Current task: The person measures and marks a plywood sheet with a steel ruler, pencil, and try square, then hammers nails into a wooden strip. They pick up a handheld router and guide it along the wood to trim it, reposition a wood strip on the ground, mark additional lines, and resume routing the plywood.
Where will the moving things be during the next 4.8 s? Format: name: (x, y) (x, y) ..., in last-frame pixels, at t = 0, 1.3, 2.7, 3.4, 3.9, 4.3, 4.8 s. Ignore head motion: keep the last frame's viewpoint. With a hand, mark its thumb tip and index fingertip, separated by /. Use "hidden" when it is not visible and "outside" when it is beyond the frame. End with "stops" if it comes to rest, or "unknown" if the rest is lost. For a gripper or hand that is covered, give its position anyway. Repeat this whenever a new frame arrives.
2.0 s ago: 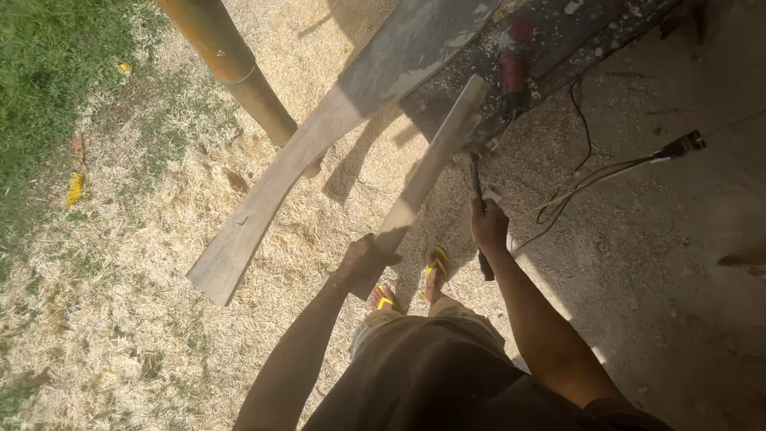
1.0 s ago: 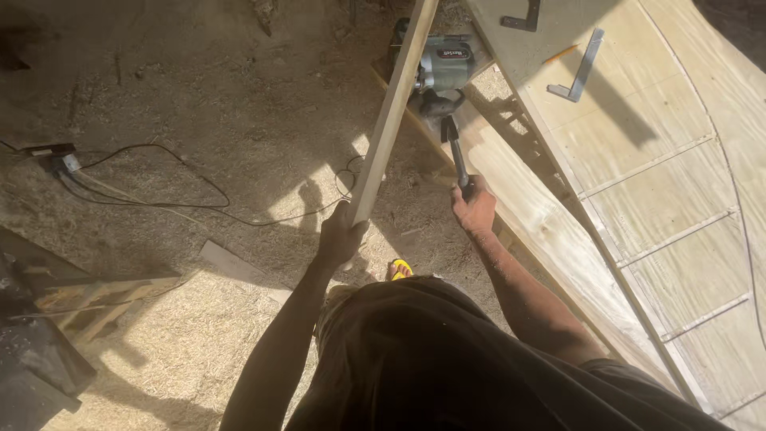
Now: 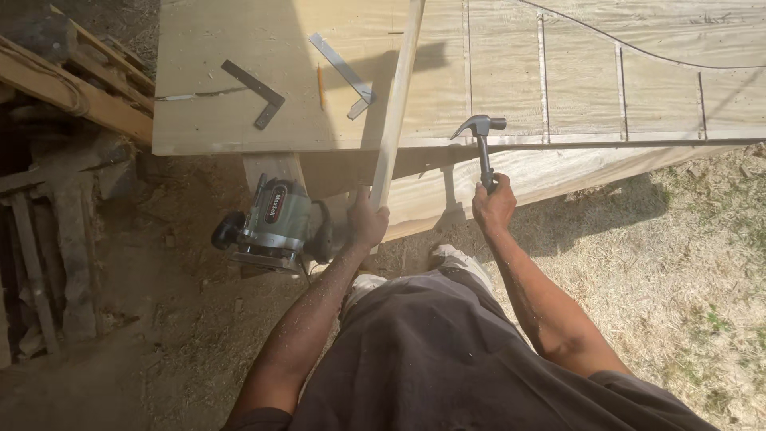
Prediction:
wooden strip with nails: (399, 96) (472, 61) stops
claw hammer: (483, 159) (540, 126) stops
dark steel try square: (259, 87) (259, 87) (302, 97) (360, 156) (362, 152) stops
shiny silver try square: (346, 73) (346, 73) (385, 78) (463, 82) stops
yellow pencil: (321, 89) (321, 89) (410, 98) (410, 137) (409, 134) (407, 140) (413, 132)
left hand: (383, 208)/(372, 194) (380, 142)/(367, 138) (338, 139)/(326, 113) (335, 154)/(328, 161) (345, 158)/(322, 157) stops
right hand: (479, 184)/(493, 176) (418, 128)/(419, 115) (410, 125)/(429, 123) (402, 166)/(418, 166) (396, 164)/(416, 167) (402, 170)/(414, 170) (414, 152)/(413, 164)

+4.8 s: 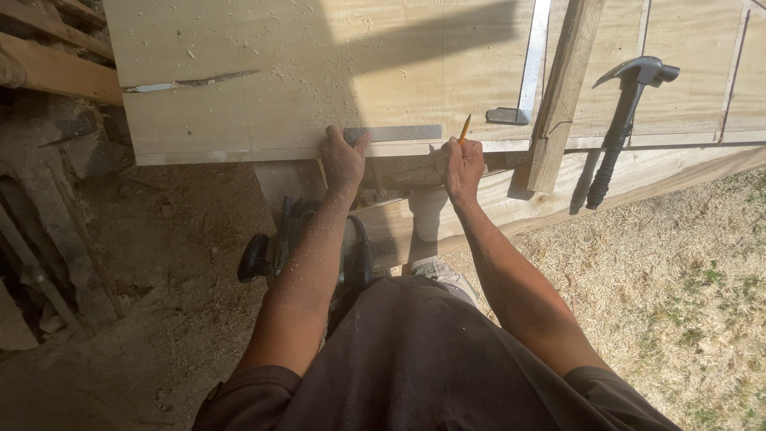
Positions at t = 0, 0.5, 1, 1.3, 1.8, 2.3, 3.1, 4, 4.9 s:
yellow pencil: (463, 132) (448, 128) (421, 157) (420, 159) (418, 158) (418, 156) (419, 156) (435, 175) (429, 160)
right hand: (450, 133)/(446, 143) (426, 132)/(427, 139) (409, 147)/(418, 147) (407, 149)/(416, 149) (407, 147)/(415, 150) (407, 145)/(415, 149) (405, 144)/(415, 149) (421, 165)/(428, 161) (415, 150)/(422, 149)

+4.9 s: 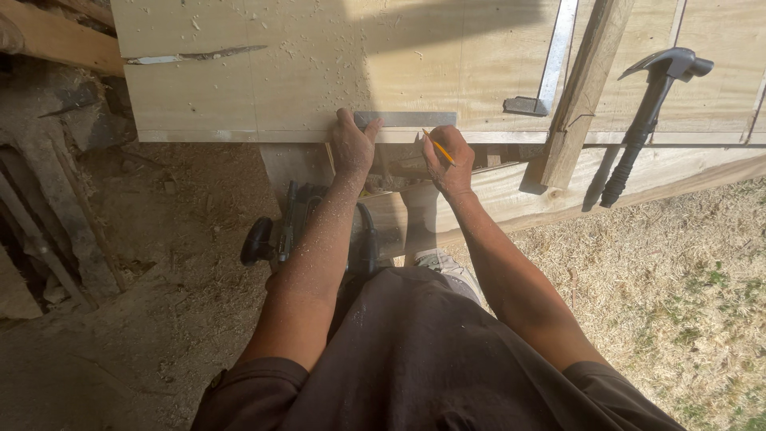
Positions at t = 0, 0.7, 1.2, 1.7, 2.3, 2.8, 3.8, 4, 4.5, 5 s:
dark steel try square: (403, 119) (406, 120) (406, 120) (418, 126) (407, 107) (409, 106) stops
yellow pencil: (440, 148) (434, 146) (435, 146) (441, 150) (439, 168) (442, 155) (444, 151) (445, 151) (459, 151) (435, 156)
left hand: (381, 120)/(354, 117) (385, 119)/(359, 115) (385, 121)/(358, 117) (394, 155)/(387, 142) (403, 170)/(405, 128) (391, 173)/(414, 110) stops
right hand: (426, 137)/(433, 135) (418, 133)/(428, 136) (419, 134)/(428, 137) (427, 144)/(422, 160) (411, 163)/(410, 162) (412, 155)/(413, 153) (413, 157)/(413, 154) (414, 157)/(413, 154) (441, 142)/(436, 148) (425, 148)/(426, 137)

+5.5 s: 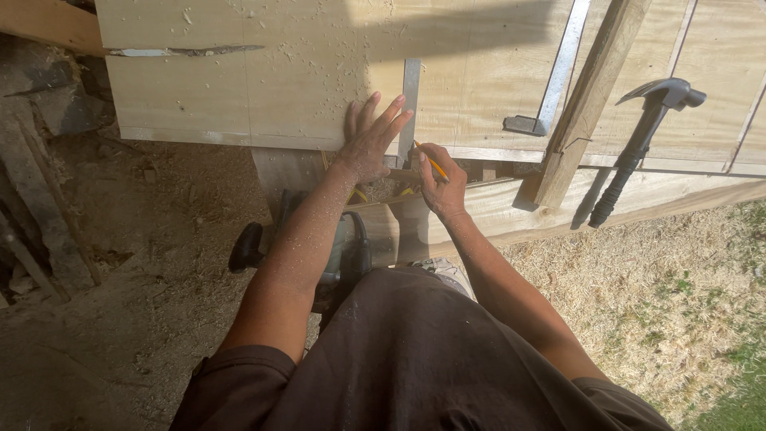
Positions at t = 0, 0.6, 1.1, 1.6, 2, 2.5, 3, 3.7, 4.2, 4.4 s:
wooden strip with nails: (597, 84) (597, 84) (597, 84) (597, 84) (597, 84) (597, 84) (597, 84) (598, 80) (583, 70) (512, 60)
dark steel try square: (409, 108) (410, 100) (409, 105) (409, 104) (409, 110) (300, 72) (271, 55) stops
yellow pencil: (434, 165) (436, 119) (436, 89) (431, 132) (429, 194) (366, 134) (305, 72) stops
left hand: (387, 176)/(410, 113) (385, 175)/(410, 113) (384, 172)/(407, 117) (384, 174)/(409, 113) (381, 159)/(405, 112) (324, 119)/(309, 99) (317, 137)/(297, 131) (416, 147)/(398, 129) (449, 152)/(432, 139) (441, 126)/(419, 105)
right hand: (423, 156)/(423, 146) (425, 111)/(428, 97) (426, 83)/(430, 65) (421, 123)/(423, 107) (415, 185)/(416, 178) (373, 155)/(378, 146) (335, 97)/(351, 67) (506, 164)/(572, 152) (491, 154)/(516, 147) (442, 158)/(470, 146)

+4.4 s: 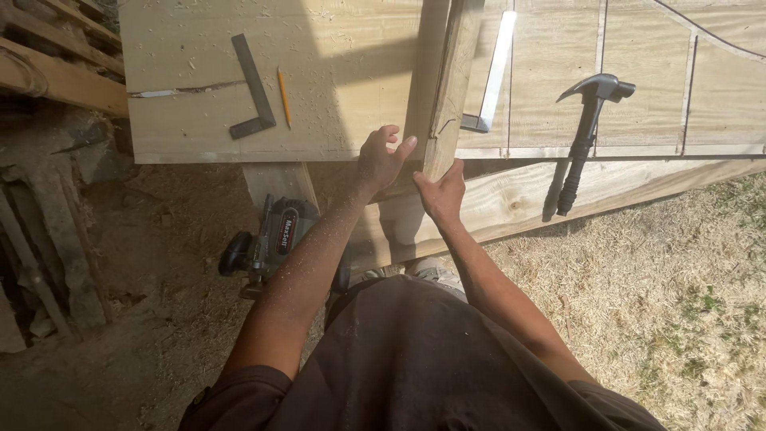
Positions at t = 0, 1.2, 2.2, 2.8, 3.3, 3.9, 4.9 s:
wooden strip with nails: (455, 72) (345, 30) (376, 87) stops
claw hammer: (583, 138) (574, 138) (417, 125) (425, 130) (425, 133) stops
left hand: (415, 144)/(395, 130) (497, 201)/(494, 175) (395, 167)/(365, 146) (390, 159)/(360, 141) (389, 158)/(361, 142) (388, 158)/(360, 141) (392, 165)/(358, 142)
right hand: (418, 172)/(443, 161) (526, 188)/(574, 179) (417, 178)/(421, 177) (420, 178)/(425, 194) (420, 182)/(424, 196) stops

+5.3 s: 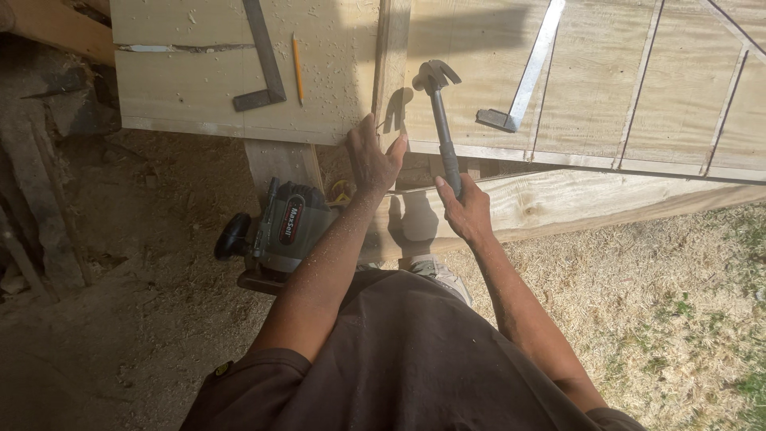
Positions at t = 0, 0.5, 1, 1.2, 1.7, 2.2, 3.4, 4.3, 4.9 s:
wooden strip with nails: (393, 62) (397, 52) (397, 41) (396, 41) (391, 46) (392, 48) (398, 38) (400, 42) (388, 36)
claw hammer: (443, 132) (428, 167) (424, 171) (426, 165) (464, 110) (464, 90) (462, 10) (458, 0) (567, 84)
left hand: (402, 141)/(370, 115) (407, 136)/(373, 111) (405, 138)/(376, 112) (405, 136)/(374, 112) (400, 60)/(372, 45) (401, 53)/(372, 29) (402, 57)/(400, 5) (402, 45)/outside (376, 103)/(366, 85)
right hand: (439, 180)/(449, 190) (447, 203)/(446, 216) (439, 198)/(444, 213) (440, 197)/(437, 210) (473, 148)/(459, 177) (474, 114)/(453, 145) (470, 52)/(458, 90) (464, 53)/(457, 85) (542, 116)/(549, 131)

